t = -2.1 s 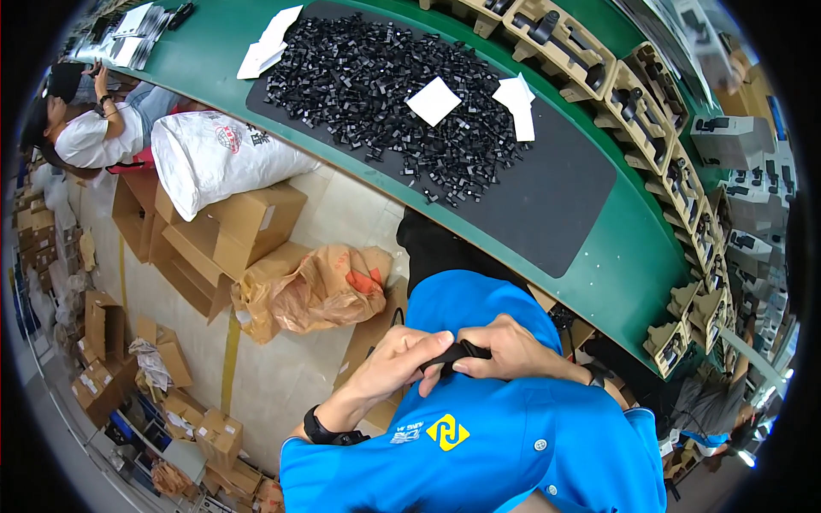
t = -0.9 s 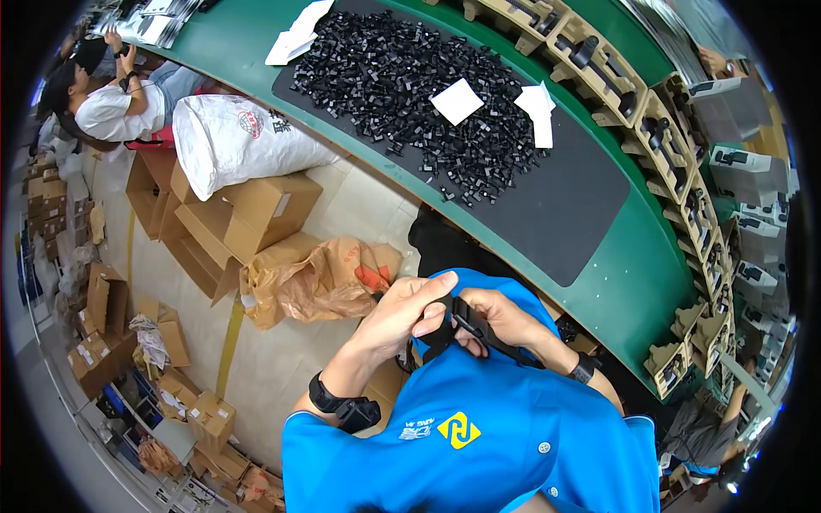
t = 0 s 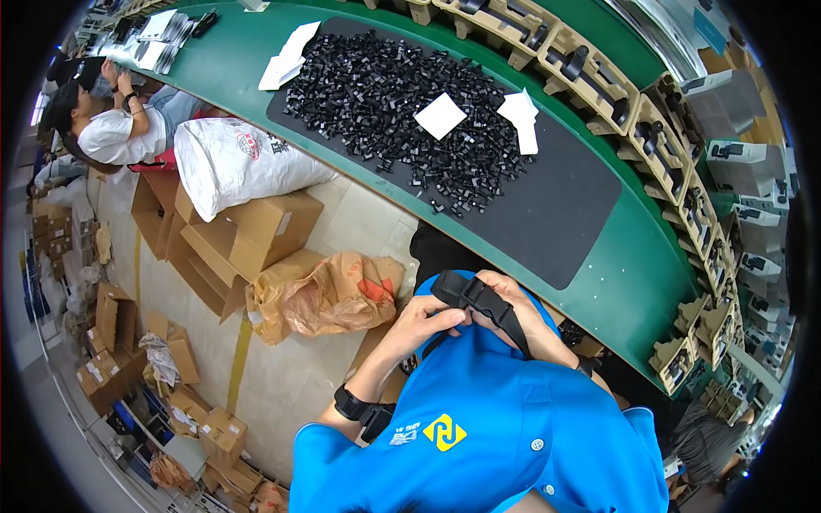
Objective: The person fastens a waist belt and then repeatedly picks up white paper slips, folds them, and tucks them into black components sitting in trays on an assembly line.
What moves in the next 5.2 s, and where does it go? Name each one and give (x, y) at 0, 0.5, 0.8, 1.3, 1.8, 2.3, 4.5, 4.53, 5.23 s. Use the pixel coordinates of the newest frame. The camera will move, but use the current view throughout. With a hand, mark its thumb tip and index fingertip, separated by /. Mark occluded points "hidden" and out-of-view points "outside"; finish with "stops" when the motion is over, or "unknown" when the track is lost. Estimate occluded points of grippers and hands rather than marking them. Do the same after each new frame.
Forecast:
left hand: (459, 312)/(468, 318) (440, 305)/(448, 325) (418, 291)/(428, 303) (434, 296)/(446, 290) (435, 296)/(451, 308) (436, 297)/(449, 302) (411, 328)/(404, 301) (417, 331)/(413, 295) (421, 338)/(391, 332)
right hand: (479, 285)/(469, 295) (457, 312)/(450, 308) (442, 301)/(448, 298) (456, 297)/(459, 294) (469, 292)/(465, 290) (456, 292)/(442, 289) (418, 309)/(404, 307) (418, 307)/(405, 306) (420, 311)/(409, 321)

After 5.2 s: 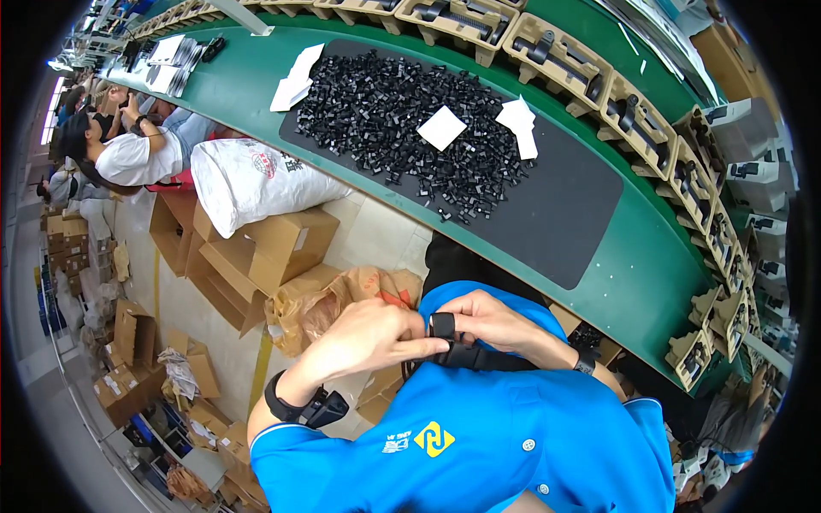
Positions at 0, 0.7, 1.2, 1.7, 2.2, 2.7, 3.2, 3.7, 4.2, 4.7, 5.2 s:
left hand: (439, 349)/(411, 344) (397, 317)/(399, 343) (392, 299)/(394, 325) (463, 347)/(460, 333) (459, 344)/(449, 332) (447, 346)/(435, 339) (459, 328)/(469, 324) (447, 360)/(450, 352) (437, 374)/(425, 363) (424, 367)/(422, 339) (423, 329)/(434, 303)
right hand: (438, 323)/(429, 334) (432, 368)/(422, 329) (436, 311)/(449, 336) (446, 288)/(461, 315) (442, 283)/(454, 305) (446, 265)/(461, 289) (452, 251)/(469, 276) (444, 269)/(460, 292) (436, 278)/(452, 303) (425, 314)/(455, 343) (492, 319)/(490, 304)

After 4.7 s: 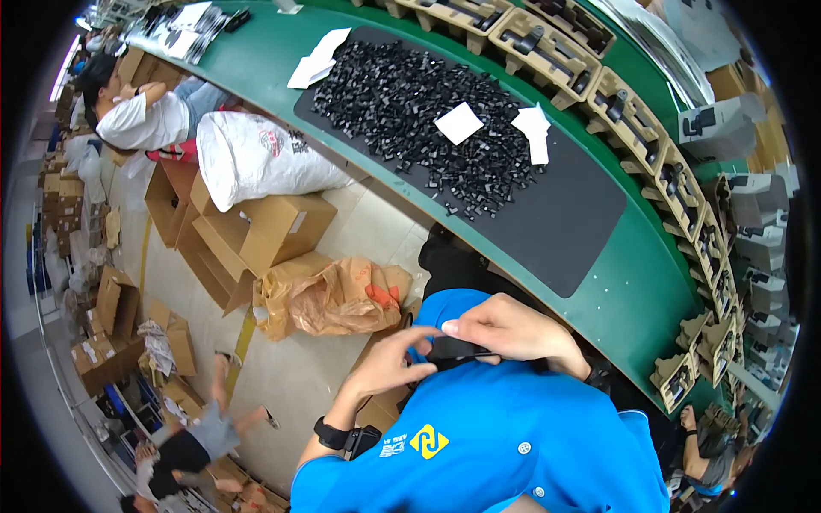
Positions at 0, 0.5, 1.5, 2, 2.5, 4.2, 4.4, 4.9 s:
left hand: (433, 366)/(433, 338) (439, 331)/(451, 306) (528, 106)/(527, 102) (575, 284)/(572, 292) (505, 334)/(508, 326) (479, 277)/(477, 274) (477, 277)/(474, 274) (469, 280)/(461, 274)
right hand: (450, 322)/(473, 351) (504, 329)/(502, 313) (576, 289)/(573, 280) (445, 348)/(445, 344) (396, 349)/(391, 358) (456, 277)/(451, 272) (455, 277)/(451, 271) (456, 289)/(458, 283)

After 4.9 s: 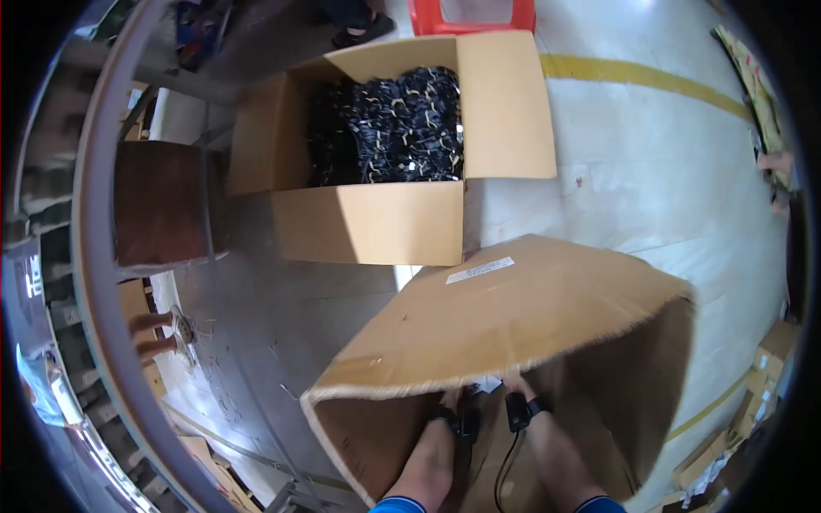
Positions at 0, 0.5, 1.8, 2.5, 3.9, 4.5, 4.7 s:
bunch of white paper slips: (488, 383) (521, 490) outside stops
left hand: (451, 360)/(454, 365) (497, 490)/(488, 455) outside outside unknown
right hand: (474, 370)/(469, 361) (533, 491)/(536, 453) (170, 510)/(167, 494) (199, 505)/(185, 492) (64, 196)/(65, 195) unknown

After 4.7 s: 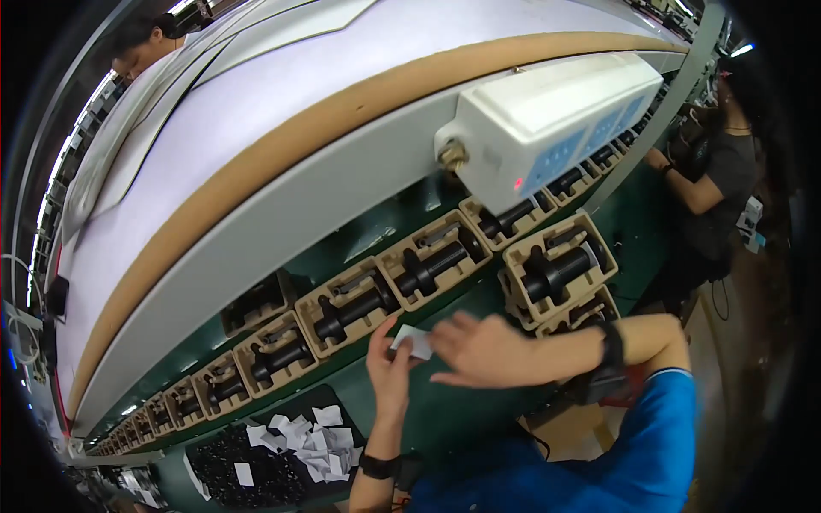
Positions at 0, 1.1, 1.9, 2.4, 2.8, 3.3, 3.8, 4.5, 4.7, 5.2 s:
white paper slip: (328, 416) (328, 416) (326, 415) (344, 410) (321, 405) (362, 342) (405, 275) (412, 260) (403, 264) hidden
white paper slip: hidden hidden (291, 431) (290, 426) (307, 436) (334, 418) (320, 426) (266, 429) (266, 433) (259, 433)
left hand: (406, 344)/(393, 324) (280, 479)/(273, 469) (297, 439)/(287, 426) (300, 434)/(285, 420) (313, 443)/(285, 419) (333, 424)/(322, 403) (317, 427)/(309, 420) (262, 437)/(266, 433) (259, 440)/(265, 436) (255, 438)/(265, 435)
right hand: (444, 360)/(443, 331) (486, 236)/(486, 237) (328, 417)/(320, 411) (337, 419)/(339, 406) (310, 419)/(313, 407) (407, 286)/(411, 280) (410, 281)/(412, 277) (415, 275)/(405, 252) (405, 284)/(398, 263) (267, 444)/(259, 431)

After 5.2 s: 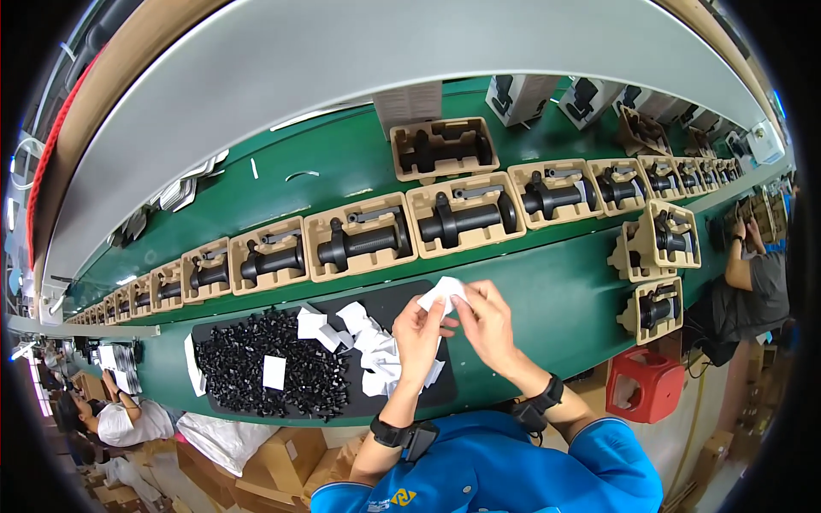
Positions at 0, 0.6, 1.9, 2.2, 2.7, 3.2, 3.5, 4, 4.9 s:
white paper slip: hidden hidden hidden hidden hidden (417, 240) (515, 199) (509, 203) (517, 203)
white paper slip: hidden hidden hidden hidden (290, 357) (285, 329) (335, 264) (398, 240) (407, 232)
left hand: (437, 299)/(443, 298) (429, 287)/(442, 284) (321, 365)/(319, 342) (331, 353)/(331, 351) (292, 362)/(290, 353) (284, 336)/(282, 322) (327, 270)/(325, 258) (391, 232)/(397, 229) (413, 242)/(413, 212)
right hand: (455, 309)/(451, 289) (450, 290)/(440, 268) (361, 336)/(350, 328) (346, 329)/(343, 326) (350, 327)/(347, 314) (427, 257)/(436, 251) (523, 208)/(529, 210) (513, 216)/(521, 210) (442, 368)/(441, 361)

